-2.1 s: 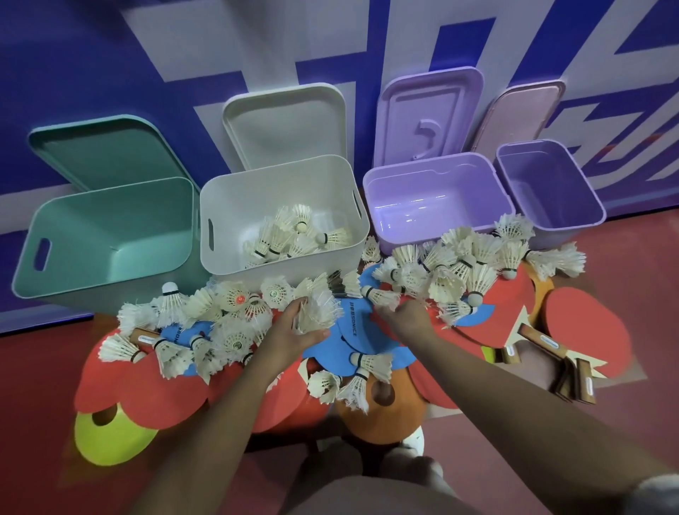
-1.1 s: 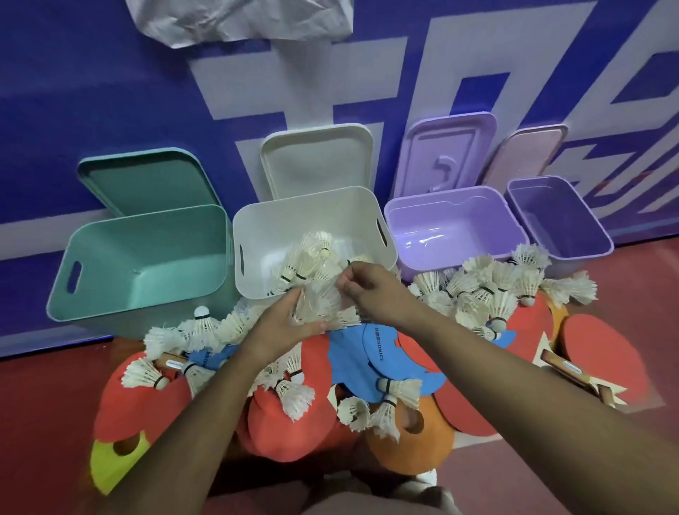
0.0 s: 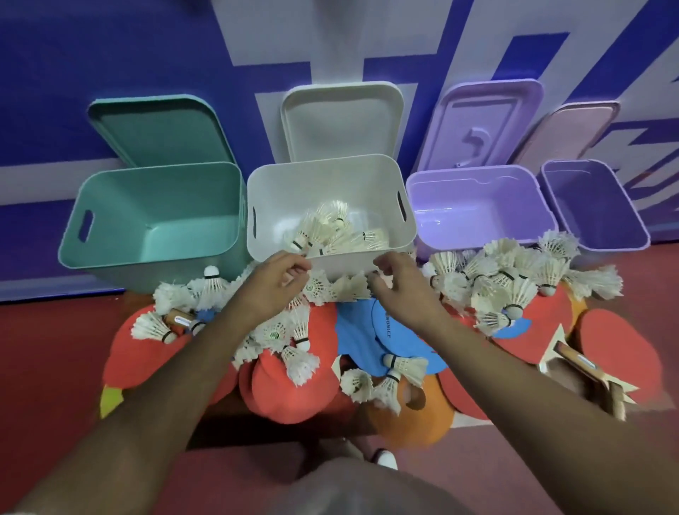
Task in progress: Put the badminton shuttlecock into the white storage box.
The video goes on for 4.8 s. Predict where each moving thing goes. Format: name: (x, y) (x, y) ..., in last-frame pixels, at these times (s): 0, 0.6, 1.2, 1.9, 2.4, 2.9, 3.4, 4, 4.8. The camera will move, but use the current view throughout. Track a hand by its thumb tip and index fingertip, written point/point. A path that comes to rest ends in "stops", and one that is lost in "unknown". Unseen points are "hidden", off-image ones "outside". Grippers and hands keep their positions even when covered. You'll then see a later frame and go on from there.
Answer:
stack of white shuttlecocks: (299, 364) (307, 367) (313, 322) (337, 360) (339, 366) (321, 393) (326, 393) (337, 378) (361, 387)
white shuttlecock: (356, 384) (355, 385) (382, 348) (372, 328) (342, 361) hidden hidden hidden hidden
white shuttlecock: (386, 392) (386, 392) (386, 392) (386, 392) (386, 392) (387, 367) (388, 342) (368, 329) (368, 440)
left hand: (305, 276)/(312, 270) (298, 365)/(303, 353) (298, 314)/(297, 318) (343, 316)/(344, 336) (363, 401)/(340, 354) (342, 428)/(320, 388) (337, 429)/(323, 387) (354, 416)/(341, 361) (375, 414)/(367, 375)
right hand: (374, 276)/(376, 266) (363, 380)/(371, 370) (400, 338)/(397, 339) (392, 320)/(389, 324) (400, 373)/(400, 373) (376, 404)/(361, 387) (383, 368)/(400, 336) (393, 376)/(379, 374) (431, 388)/(425, 371)

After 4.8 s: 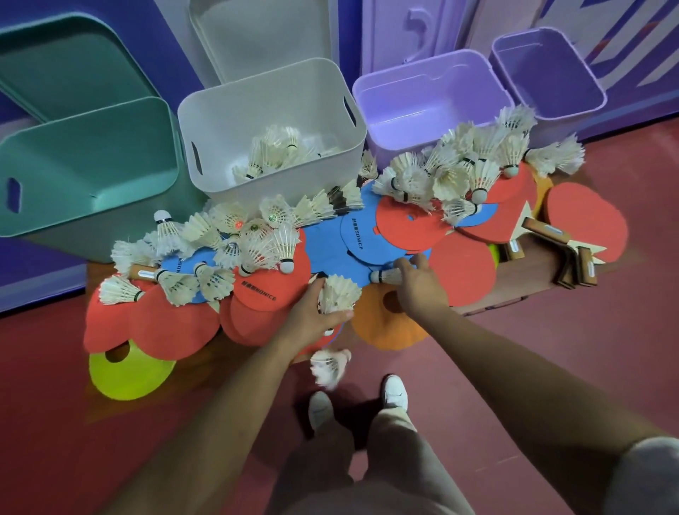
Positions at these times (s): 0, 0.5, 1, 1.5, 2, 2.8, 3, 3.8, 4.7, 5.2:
stack of white shuttlecocks: (338, 295) (345, 297) (345, 300) (388, 392) (422, 416) (406, 383) (405, 383) (524, 382) (299, 118) (304, 154)
white shuttlecock: (329, 366) (329, 366) (329, 366) (329, 366) (329, 366) (373, 343) (384, 353) (469, 395) (250, 121) hidden
white shuttlecock: (387, 276) (388, 267) (362, 289) (409, 401) (441, 420) (415, 381) (413, 381) (563, 389) (301, 88) hidden
left hand: (354, 314)/(342, 282) (359, 315)/(347, 287) (365, 328)/(355, 291) (382, 442)/(379, 389) (418, 427)/(418, 415) (369, 344)/(368, 338) (381, 351)/(380, 349) (453, 382)/(446, 346) (254, 106)/(235, 106) (241, 154)/(245, 151)
right hand: (409, 286)/(401, 272) (389, 276)/(392, 269) (361, 296)/(361, 264) (386, 412)/(409, 384) (425, 429)/(447, 412) (406, 386)/(416, 376) (404, 387)/(414, 375) (530, 417)/(566, 373) (279, 101)/(311, 79) (290, 133)/(299, 118)

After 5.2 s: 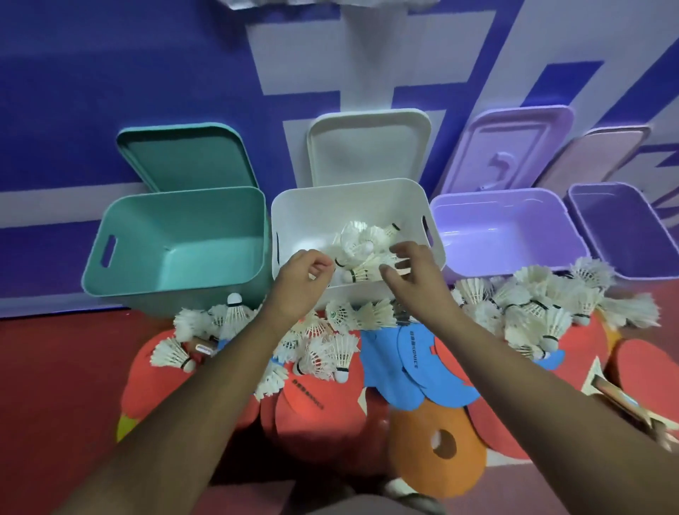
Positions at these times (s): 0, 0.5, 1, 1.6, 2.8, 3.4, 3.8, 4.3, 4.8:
white shuttlecock: (343, 356) (343, 356) (354, 349) (368, 322) (461, 329) (457, 329) (416, 336) (393, 333) (377, 301)
white shuttlecock: (316, 359) (316, 359) (324, 344) (346, 322) (441, 326) (436, 330) (401, 341) (382, 336) (365, 303)
white shuttlecock: hidden hidden hidden hidden (519, 308) (509, 310) (429, 322) (406, 323) (392, 292)
white shuttlecock: hidden hidden hidden hidden (583, 373) (583, 373) (583, 373) (476, 364) (464, 278)
left hand: (328, 269)/(333, 266) (295, 382)/(314, 351) (326, 364)/(316, 360) (366, 347)/(353, 301) (474, 331)/(460, 306) (472, 339)/(453, 310) (440, 351)/(426, 329) (414, 350)/(399, 326) (389, 320)/(387, 295)
right hand: (382, 265)/(391, 249) (355, 355)/(358, 328) (365, 336)/(371, 340) (384, 316)/(392, 320) (513, 323)/(523, 307) (508, 320)/(517, 296) (460, 312)/(451, 302) (475, 350)/(471, 346) (442, 263)/(438, 248)

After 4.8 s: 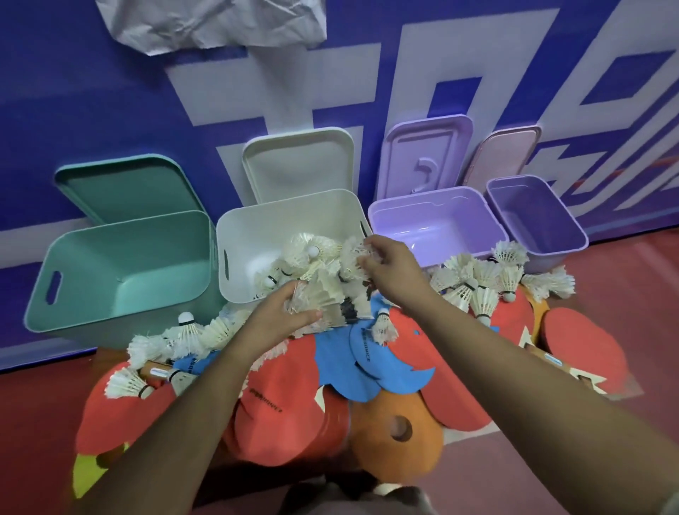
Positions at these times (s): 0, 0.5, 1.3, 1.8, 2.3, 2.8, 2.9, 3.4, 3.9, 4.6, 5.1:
white shuttlecock: (312, 297) (268, 265) hidden hidden hidden hidden hidden hidden hidden hidden hidden
white shuttlecock: (304, 302) (261, 267) hidden hidden hidden hidden hidden hidden hidden hidden hidden
white shuttlecock: (324, 287) (279, 257) hidden hidden hidden hidden hidden hidden hidden hidden hidden
white shuttlecock: (355, 258) (270, 242) hidden hidden hidden hidden hidden hidden hidden hidden hidden
white shuttlecock: (384, 327) (384, 327) (384, 327) (384, 327) (382, 327) (400, 285) (401, 275) (356, 290) (313, 256) hidden hidden
white shuttlecock: hidden (330, 317) (330, 317) (330, 317) (334, 325) (340, 310) (343, 305) (317, 300) (298, 261) hidden hidden
black shuttlecock: hidden (348, 311) (348, 311) (348, 311) (348, 311) (365, 303) (362, 305) (345, 315) (328, 324) stops
left hand: (323, 312)/(320, 290) (282, 278)/(278, 256) (275, 278)/(268, 251) (337, 327)/(331, 301) (325, 341)/(332, 314) (336, 327)/(330, 300) (335, 326)/(329, 298) (343, 316)/(320, 270) (311, 273)/(301, 240) (291, 335)/(283, 317) (298, 319)/(300, 313)
right hand: (363, 255)/(359, 243) (293, 223)/(291, 239) (315, 253)/(327, 244) (392, 313)/(396, 299) (392, 330)/(384, 316) (417, 280)/(409, 283) (417, 272)/(406, 272) (372, 287)/(368, 278) (314, 259)/(318, 269) (347, 320)/(351, 299) (345, 320)/(356, 301)

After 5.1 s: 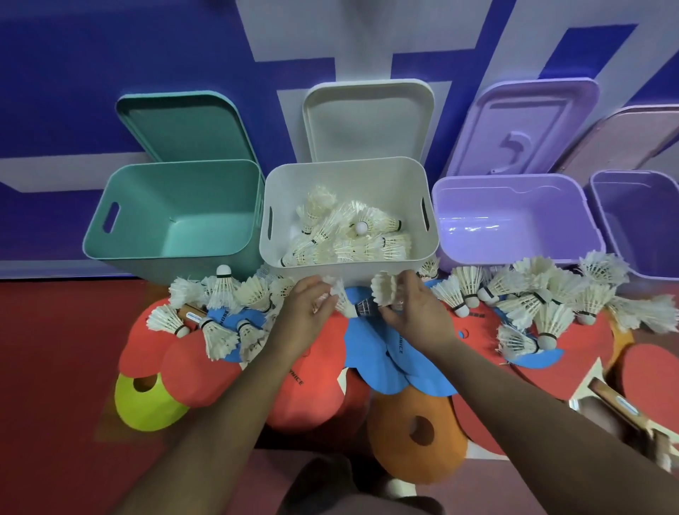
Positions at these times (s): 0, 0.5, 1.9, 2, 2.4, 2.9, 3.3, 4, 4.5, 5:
white shuttlecock: (337, 296) (371, 334) (385, 295) (390, 297) (395, 315) (426, 307) (464, 315) (478, 319) (480, 292) (358, 234)
white shuttlecock: (385, 289) (410, 283) (392, 281) (396, 284) (400, 301) (432, 294) (468, 303) (483, 307) (483, 281) (374, 228)
white shuttlecock: (451, 295) (451, 295) (451, 295) (448, 288) (448, 292) (449, 280) (469, 289) (483, 292) (479, 269) (386, 222)
white shuttlecock: hidden hidden hidden hidden hidden hidden hidden (566, 292) (543, 249) (405, 218)
left hand: (334, 296)/(338, 290) (369, 323)/(360, 313) (396, 317)/(388, 280) (401, 321)/(392, 286) (400, 337)/(396, 304) (432, 325)/(421, 290) (454, 340)/(456, 300) (473, 341)/(464, 299) (469, 317)/(463, 269) (368, 255)/(352, 216)
right hand: (385, 307)/(401, 289) (410, 264)/(409, 276) (458, 277)/(459, 275) (450, 297)/(449, 275) (463, 302)/(457, 301) (465, 287)/(468, 293) (520, 303)/(510, 284) (557, 317)/(564, 307) (558, 247)/(565, 256) (398, 235)/(416, 209)

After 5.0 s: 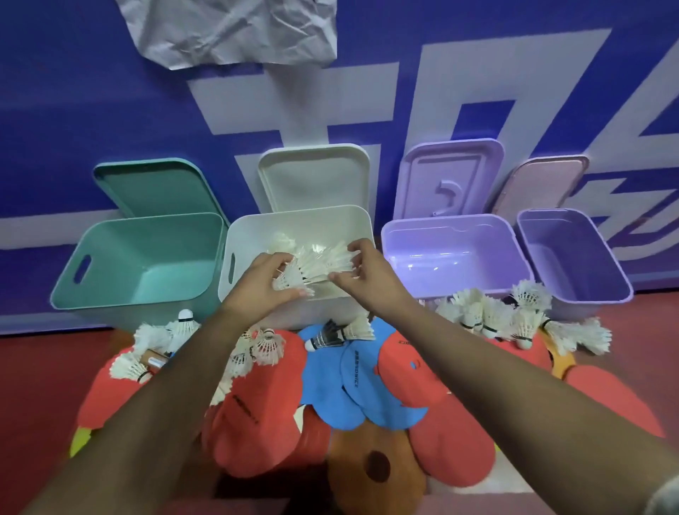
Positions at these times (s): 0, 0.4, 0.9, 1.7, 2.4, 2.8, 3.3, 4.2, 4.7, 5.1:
white shuttlecock: (291, 275) (259, 258) hidden hidden hidden hidden hidden hidden hidden hidden
white shuttlecock: (307, 269) (264, 250) hidden hidden hidden hidden hidden hidden hidden hidden
white shuttlecock: (321, 263) (268, 241) hidden hidden hidden hidden hidden hidden hidden hidden
white shuttlecock: (338, 259) (275, 234) hidden hidden hidden hidden hidden hidden hidden hidden
white shuttlecock: hidden hidden hidden (208, 336) (219, 320) (263, 260) (265, 268) stops
white shuttlecock: (267, 346) (267, 346) (267, 346) (267, 346) (270, 332) (314, 274) (297, 278) hidden hidden hidden
white shuttlecock with orange center: (244, 332) (244, 332) (244, 332) (244, 332) (244, 332) (244, 332) (244, 332) (282, 291) hidden hidden
white shuttlecock: (240, 361) (240, 361) (240, 361) (240, 361) (240, 361) (240, 361) (240, 361) (228, 302) hidden hidden
left hand: (307, 293)/(295, 259) (264, 265)/(246, 259) (247, 264)/(244, 258) (198, 363)/(199, 338) (205, 336)/(209, 326) (251, 275)/(251, 252) (227, 358)/(220, 350) (215, 298)/(209, 303) (223, 298)/(226, 295) (177, 373)/(186, 360)
right hand: (330, 274)/(347, 250) (281, 241)/(285, 234) (273, 243)/(275, 234) (269, 348)/(275, 331) (275, 318)/(276, 326) (310, 255)/(322, 248) (261, 338)/(272, 338) (303, 285)/(300, 292) (298, 303)/(300, 300) (235, 345)/(257, 330)

